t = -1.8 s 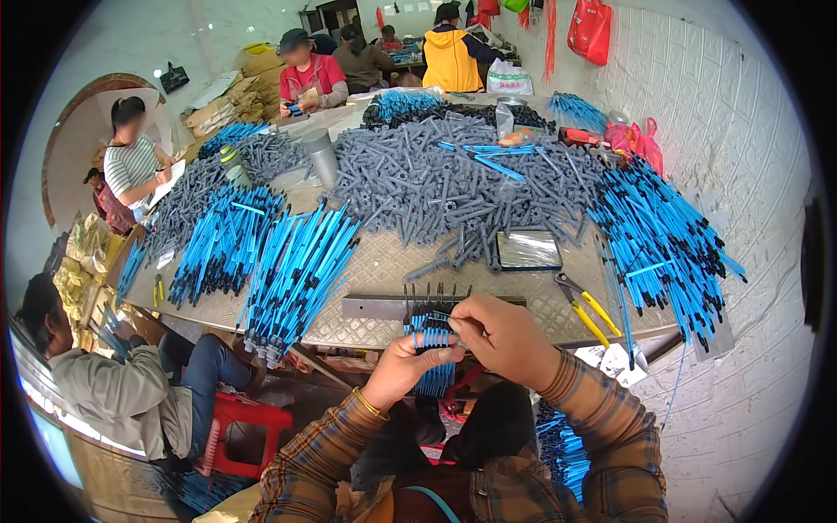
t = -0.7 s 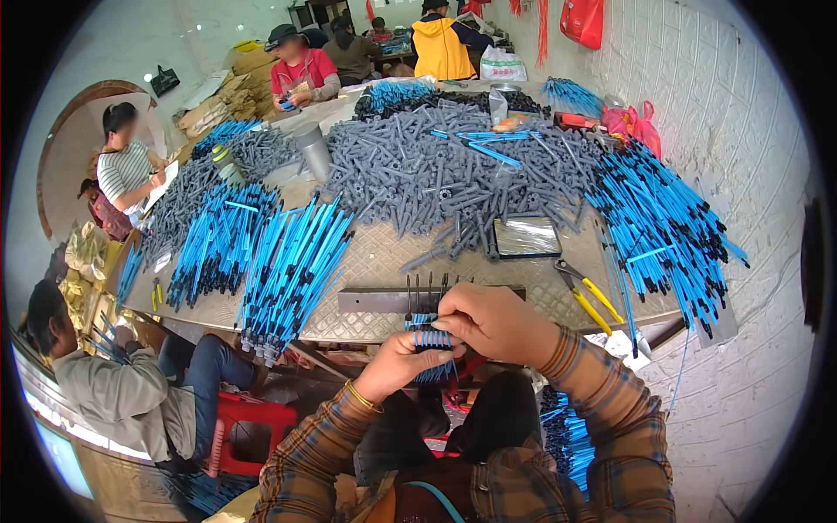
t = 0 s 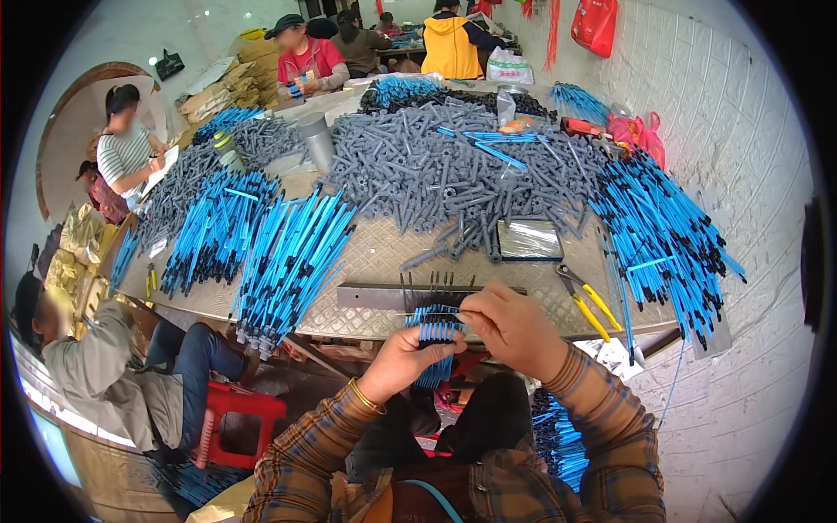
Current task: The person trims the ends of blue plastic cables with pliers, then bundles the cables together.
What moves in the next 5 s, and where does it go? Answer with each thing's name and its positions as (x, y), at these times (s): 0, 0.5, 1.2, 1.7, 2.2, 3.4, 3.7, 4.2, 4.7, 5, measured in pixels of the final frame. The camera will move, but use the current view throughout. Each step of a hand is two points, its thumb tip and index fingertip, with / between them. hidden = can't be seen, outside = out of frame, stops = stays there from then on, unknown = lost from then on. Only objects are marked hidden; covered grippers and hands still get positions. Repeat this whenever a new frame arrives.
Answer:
thin metal wire: (432, 326) (431, 320) (427, 325) (434, 335) (427, 339) (423, 340) (422, 335) (423, 345) (425, 350) (422, 342)
left hand: (451, 348)/(461, 339) (444, 351)/(454, 343) (442, 352)/(452, 343) (444, 357)/(455, 348) (443, 362)/(456, 351) (441, 364)/(455, 353) (439, 362)/(453, 352) (439, 369)/(450, 357) (442, 370)/(452, 355) (448, 366)/(460, 356)
right hand: (468, 318)/(467, 309) (483, 314)/(475, 299) (480, 315)/(470, 300) (473, 316)/(461, 299) (459, 323)/(442, 306) (454, 327)/(437, 309) (456, 325)/(437, 311) (443, 329)/(431, 316) stops

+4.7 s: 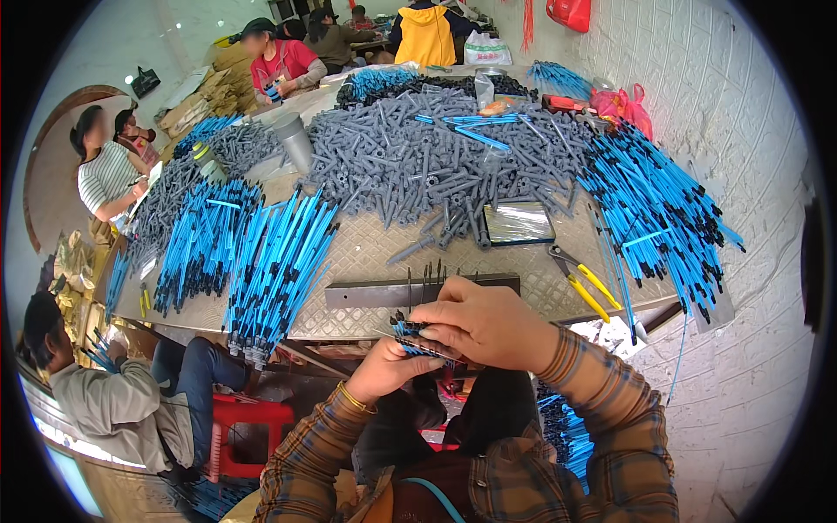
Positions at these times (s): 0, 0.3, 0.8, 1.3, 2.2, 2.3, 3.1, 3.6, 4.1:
bundle of blue plastic cables with black tips: (418, 339) (420, 337) (420, 337) (425, 341) (424, 333) (427, 332) (428, 325) (424, 322) (411, 323)
thin metal wire: (418, 346) (415, 340) (412, 336) hidden hidden hidden hidden hidden (400, 313)
thin metal wire: hidden hidden hidden hidden (414, 304) (420, 303) (424, 296) (414, 294) (403, 291)
left hand: (438, 366)/(447, 350) (444, 362)/(456, 351) (445, 364)/(453, 348) (449, 363)/(456, 350) (440, 355)/(451, 346) (442, 354)/(452, 346) (443, 351)/(456, 341) (441, 347)/(453, 338) (429, 346)/(443, 336)
right hand: (435, 332)/(424, 316) (433, 327)/(425, 312) (429, 318)/(418, 307) (425, 326)/(416, 312) (454, 305)/(458, 297) (455, 305)/(460, 297) (522, 223)/(525, 219) (525, 224)/(526, 221) (512, 218)/(509, 215)

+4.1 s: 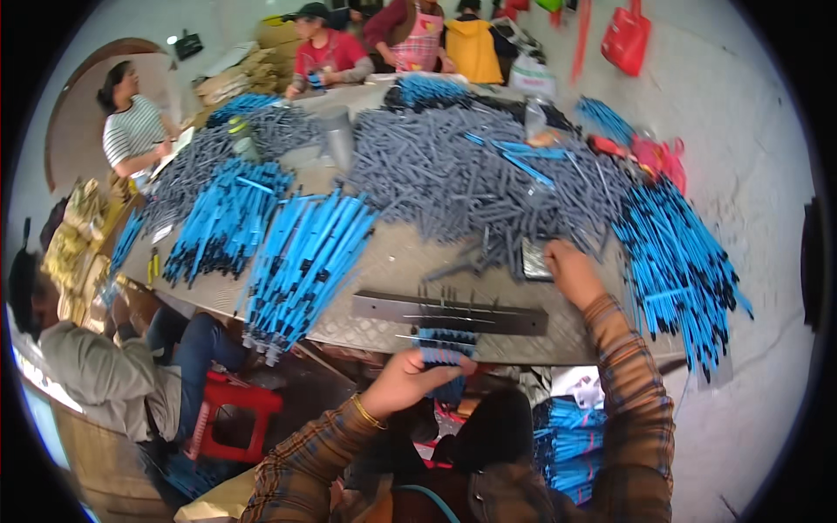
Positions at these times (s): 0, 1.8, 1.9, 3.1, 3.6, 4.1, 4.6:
bundle of blue plastic cables with black tips: (445, 350) (441, 360) (440, 360) (433, 361) (437, 366) hidden hidden
thin metal wire: (435, 339) (444, 367) (443, 367) (436, 353) (446, 352) hidden hidden
left hand: (458, 376)/(473, 368) (454, 387)/(467, 379) (454, 387)/(467, 379) (440, 386)/(455, 381) (447, 386)/(463, 381) (421, 489)/(421, 487) (450, 503)/(459, 490)
right hand: (551, 261)/(549, 257) (481, 305)/(472, 299) (480, 306)/(472, 299) (446, 302)/(444, 296) (480, 331)/(467, 317) (470, 441)/(460, 432) (458, 481)/(446, 466)

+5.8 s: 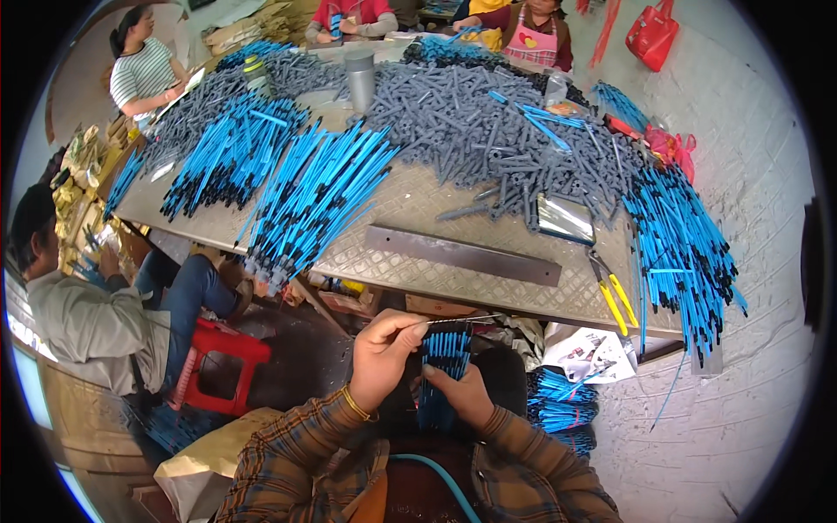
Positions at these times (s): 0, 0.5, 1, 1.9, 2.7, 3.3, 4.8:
bundle of blue plastic cables with black tips: (445, 361) (448, 362) (456, 364) (473, 368) (448, 361) (440, 352) (436, 362)
grey plastic tube: hidden hidden hidden hidden (423, 292) (407, 309) (419, 313)
left hand: (421, 332)/(424, 321) (432, 327)/(435, 319) (438, 166)/(427, 155) (442, 154)/(444, 149) (414, 287)/(428, 275) (404, 302)/(411, 299) (418, 330)/(425, 302)
right hand: (427, 370)/(424, 370) (431, 370)/(429, 368) (444, 369)/(438, 368) (455, 371)/(451, 367) (436, 371)/(429, 368) (426, 363)/(422, 363) (428, 362)/(420, 370)

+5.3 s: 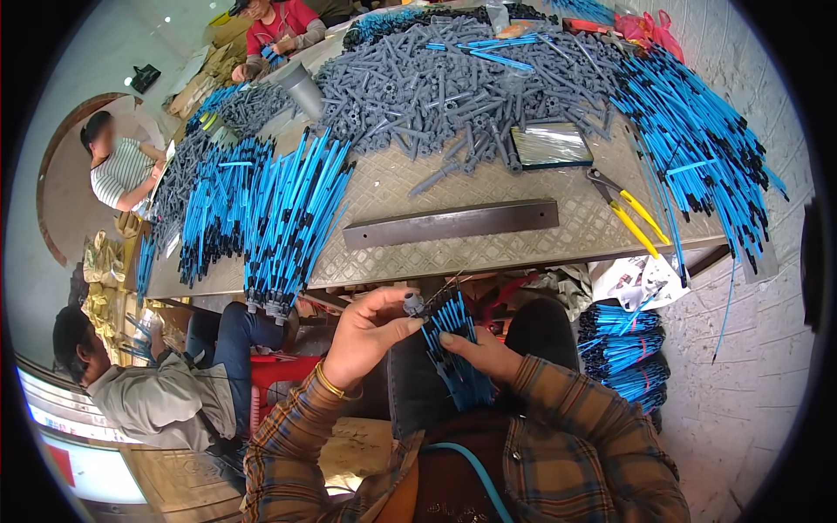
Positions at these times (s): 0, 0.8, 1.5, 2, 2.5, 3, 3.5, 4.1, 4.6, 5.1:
bundle of blue plastic cables with black tips: (454, 337) (461, 339) (458, 345) (458, 352) (455, 360) (445, 355) (442, 352) (452, 357) (449, 364) (442, 356)
grey plastic tube: (413, 306) (428, 298) (428, 298) (431, 315) (430, 319) (420, 307) (417, 296) (425, 306) (419, 326) (407, 316)
thin metal wire: (442, 290) (458, 290) (462, 292) (465, 306) (463, 316) (448, 305) (450, 304) (452, 303) (441, 309) (432, 301)
left hand: (414, 321)/(415, 290) (432, 320)/(428, 285) (430, 316)/(433, 283) (433, 337)/(439, 303) (428, 336)/(435, 312) (430, 330)/(427, 296) (427, 314)/(424, 293) (432, 324)/(435, 304) (422, 344)/(430, 320) (418, 340)/(425, 313)
right hand: (444, 332)/(441, 353) (448, 339)/(447, 351) (453, 338)/(444, 349) (453, 345)/(443, 351) (449, 354)/(438, 357) (439, 349)/(438, 346) (434, 344)/(440, 345) (447, 347)/(454, 330) (448, 348)/(440, 357) (443, 349)/(433, 345)

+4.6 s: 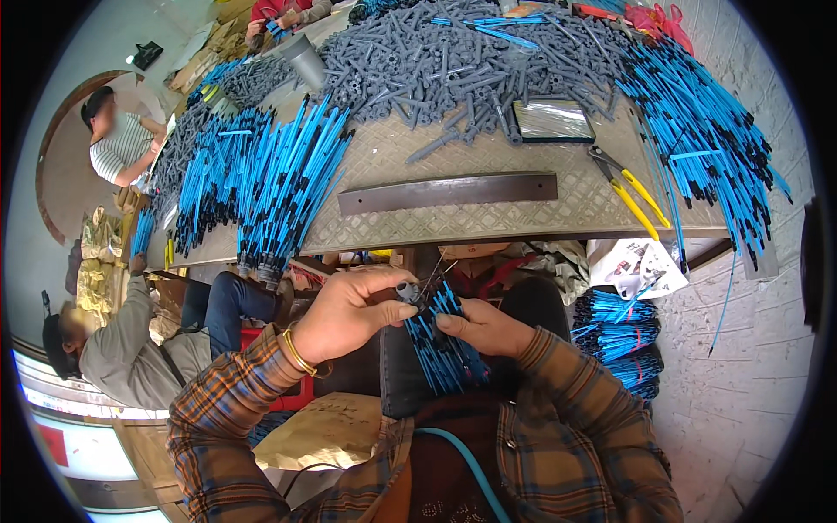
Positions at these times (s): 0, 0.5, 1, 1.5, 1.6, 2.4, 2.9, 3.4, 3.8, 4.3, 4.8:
bundle of blue plastic cables with black tips: (439, 335) (432, 326) (463, 334) (461, 337) (460, 338) (462, 333) (457, 330) (462, 332) (465, 335) stops
grey plastic tube: (409, 293) (398, 282) (440, 286) (435, 296) (433, 295) (433, 290) (434, 283) (434, 279) (437, 286) (439, 280) (441, 288)
thin metal wire: (433, 277) (424, 268) (442, 274) (459, 280) (457, 283) (453, 284) (458, 277) (458, 274) hidden hidden hidden
left hand: (412, 311)/(421, 287) (408, 306)/(416, 279) (438, 311)/(441, 279) (432, 318)/(443, 293) (435, 317)/(444, 291) (437, 314)/(450, 289) (446, 301)/(447, 279) (435, 299)/(450, 277) (440, 301)/(444, 265) (455, 291)/(453, 274) (456, 297)/(455, 291)
right hand: (438, 317)/(431, 328) (433, 319)/(423, 315) (461, 324)/(455, 320) (459, 330)/(455, 340) (458, 329)/(454, 337) (460, 327)/(454, 327) (459, 324)/(464, 322) (462, 318)/(469, 323) (461, 329)/(461, 328) stops

